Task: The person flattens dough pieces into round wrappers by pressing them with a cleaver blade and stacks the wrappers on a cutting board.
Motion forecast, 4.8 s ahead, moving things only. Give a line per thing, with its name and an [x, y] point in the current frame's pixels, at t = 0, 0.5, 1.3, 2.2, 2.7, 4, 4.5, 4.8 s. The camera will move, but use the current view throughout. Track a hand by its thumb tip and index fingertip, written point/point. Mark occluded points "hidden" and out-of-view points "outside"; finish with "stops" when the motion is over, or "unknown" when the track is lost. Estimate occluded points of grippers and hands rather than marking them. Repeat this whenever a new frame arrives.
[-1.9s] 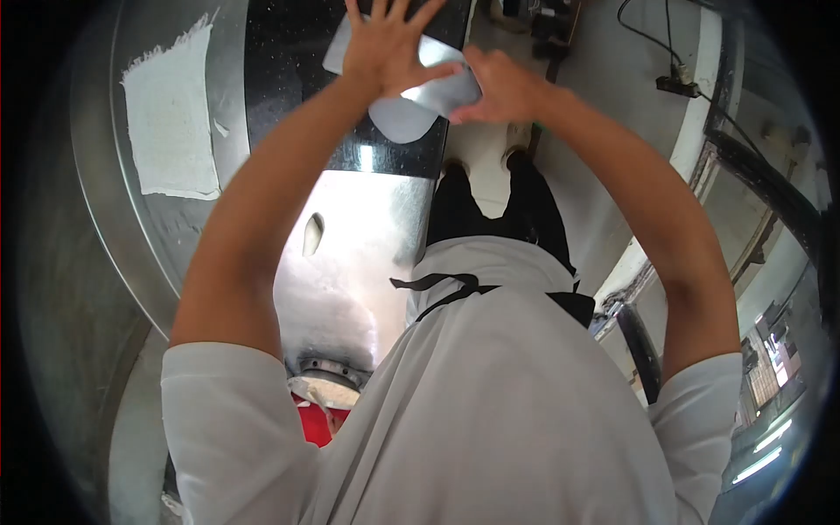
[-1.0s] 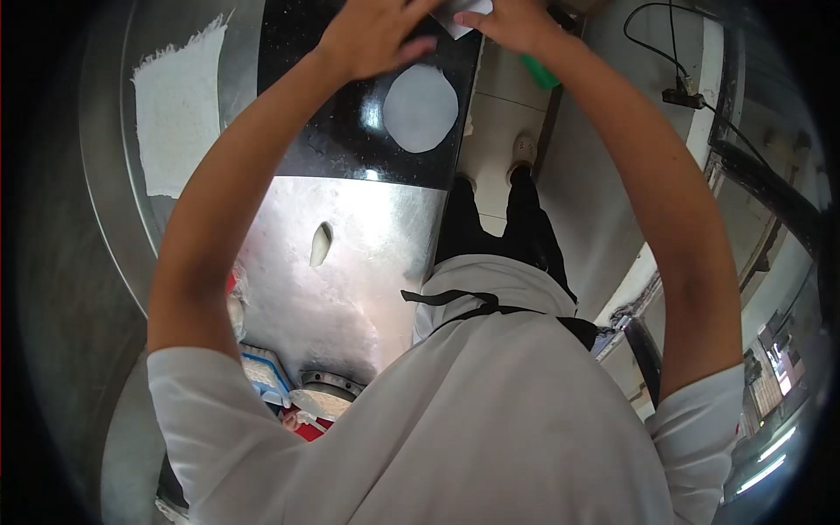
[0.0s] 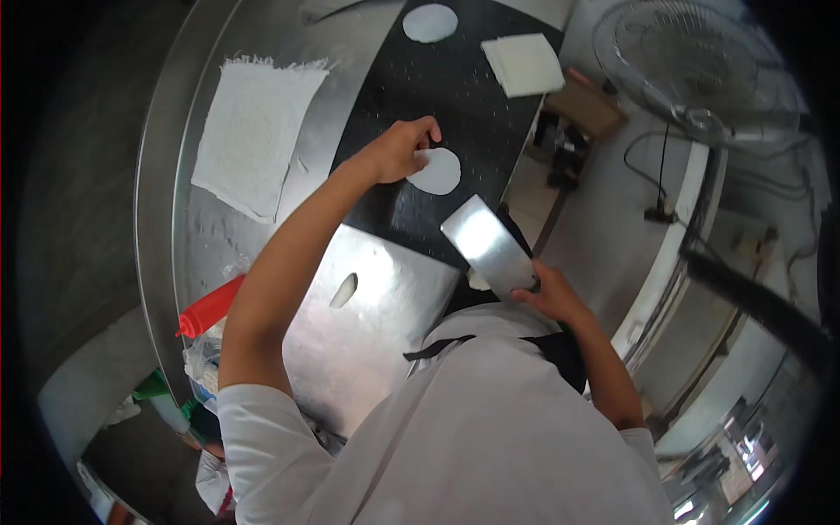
green-handled cleaver: [488, 248] [488, 166] [364, 281] [492, 210] [565, 175] [574, 160] [472, 241] [474, 218]
white dough wrapper: [434, 171] [428, 19] [425, 27] [425, 27] [425, 27] hidden hidden hidden
white dough wrapper: hidden hidden hidden [402, 256] [461, 221] [469, 214] stops
left hand: [423, 161]/[434, 140] [408, 29]/[386, 13] [355, 313]/[340, 313] [397, 260]/[392, 251] [457, 212]/[455, 179] [502, 150]/[468, 129] [493, 224]/[470, 173] [500, 209]/[483, 145]
right hand: [514, 294]/[530, 277] [534, 192]/[538, 175] [408, 293]/[408, 272] [497, 263]/[511, 249] [557, 223]/[566, 220] [573, 197]/[582, 217] [492, 274]/[502, 248] [497, 262]/[513, 225]

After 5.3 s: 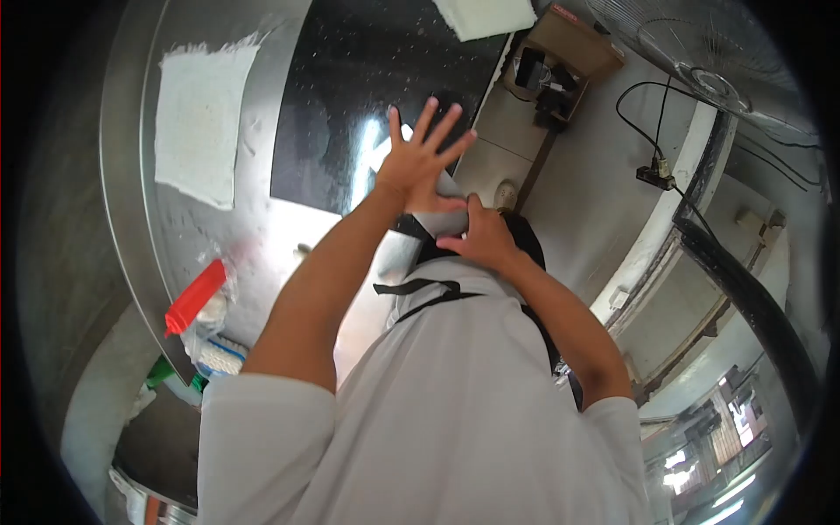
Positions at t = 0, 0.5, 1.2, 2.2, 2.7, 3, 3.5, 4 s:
green-handled cleaver: [430, 197] [430, 189] [431, 137] [440, 122] [434, 114] [426, 119] [437, 145] [424, 248]
white dough wrapper: [419, 183] [419, 183] [419, 183] [419, 183] [419, 183] [419, 183] [419, 183] [398, 184]
left hand: [458, 206]/[475, 134] [458, 203]/[474, 134] [476, 137]/[461, 68] [483, 114]/[454, 46] [481, 109]/[462, 35] [460, 117]/[460, 45] [422, 171]/[465, 165] [392, 171]/[395, 165]
right hand: [442, 244]/[464, 206] [443, 235]/[467, 198] [485, 182]/[491, 136] [485, 166]/[493, 115] [468, 162]/[481, 114] [457, 165]/[471, 120] [453, 199]/[468, 170] [453, 287]/[466, 262]

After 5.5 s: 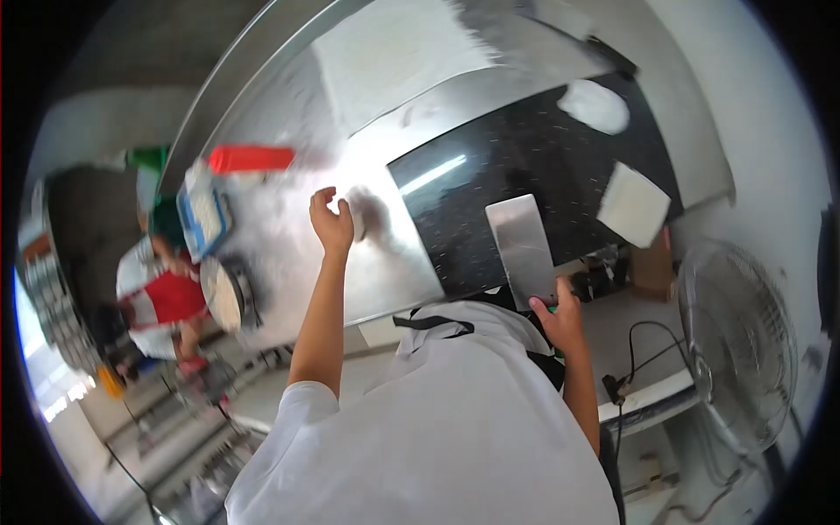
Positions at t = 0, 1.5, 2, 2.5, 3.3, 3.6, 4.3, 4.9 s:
green-handled cleaver: [522, 251] [601, 340] [638, 300] [642, 208] [530, 349] [489, 284] [528, 239] [503, 255]
white dough wrapper: hidden [487, 268] hidden hidden hidden hidden [508, 269] [508, 269]
left hand: [340, 203]/[335, 190] [484, 267]/[496, 251] [548, 271]/[562, 232] [536, 296]/[557, 248] [547, 276]/[557, 230] [523, 274]/[538, 230] [547, 260]/[600, 231] [515, 288]/[567, 268]
right hand: [533, 298]/[548, 280] [557, 361]/[569, 362] [604, 331]/[611, 325] [634, 230]/[638, 244] [508, 365]/[515, 371] [479, 317]/[504, 305] [504, 285]/[537, 278] [477, 304]/[512, 293]

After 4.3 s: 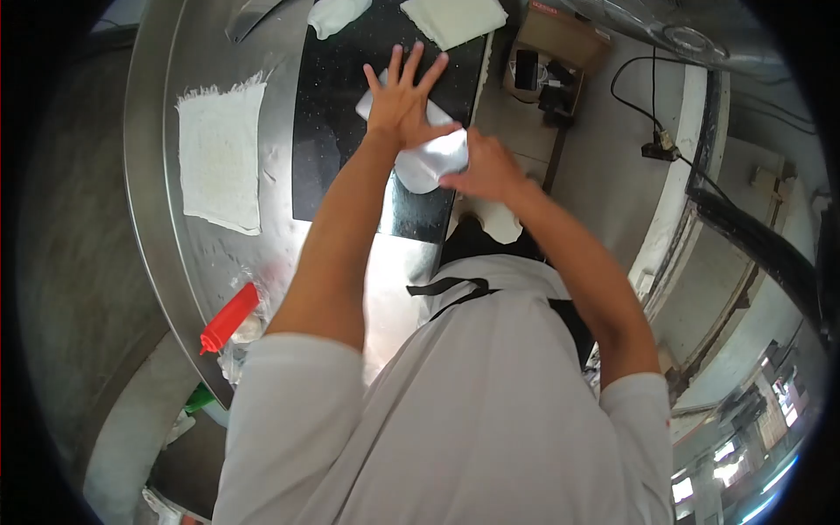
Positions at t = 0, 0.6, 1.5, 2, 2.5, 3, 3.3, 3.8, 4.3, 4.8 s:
green-handled cleaver: [417, 133] [422, 167] [432, 134] [428, 143] [440, 136] [428, 115] [436, 142] [450, 191] [469, 211] [451, 131]
white dough wrapper: [419, 175] [419, 175] [419, 175] [419, 175] [419, 175] [419, 175] [419, 175] [414, 181] [402, 164] [335, 15]
left hand: [455, 126]/[447, 55] [463, 175]/[471, 110] [474, 121]/[442, 58] [469, 137]/[444, 71] [477, 131]/[459, 66] [458, 116]/[448, 44] [446, 88]/[437, 22] [424, 160]/[431, 157] [397, 157]/[392, 150] [326, 18]/[305, 17]
right hand: [450, 184]/[469, 147] [457, 222]/[474, 181] [478, 174]/[484, 126] [468, 185]/[476, 141] [487, 170]/[494, 127] [474, 158]/[479, 116] [465, 78]/[466, 47] [465, 223]/[477, 195] [503, 258]/[508, 231] [503, 164]/[507, 138]

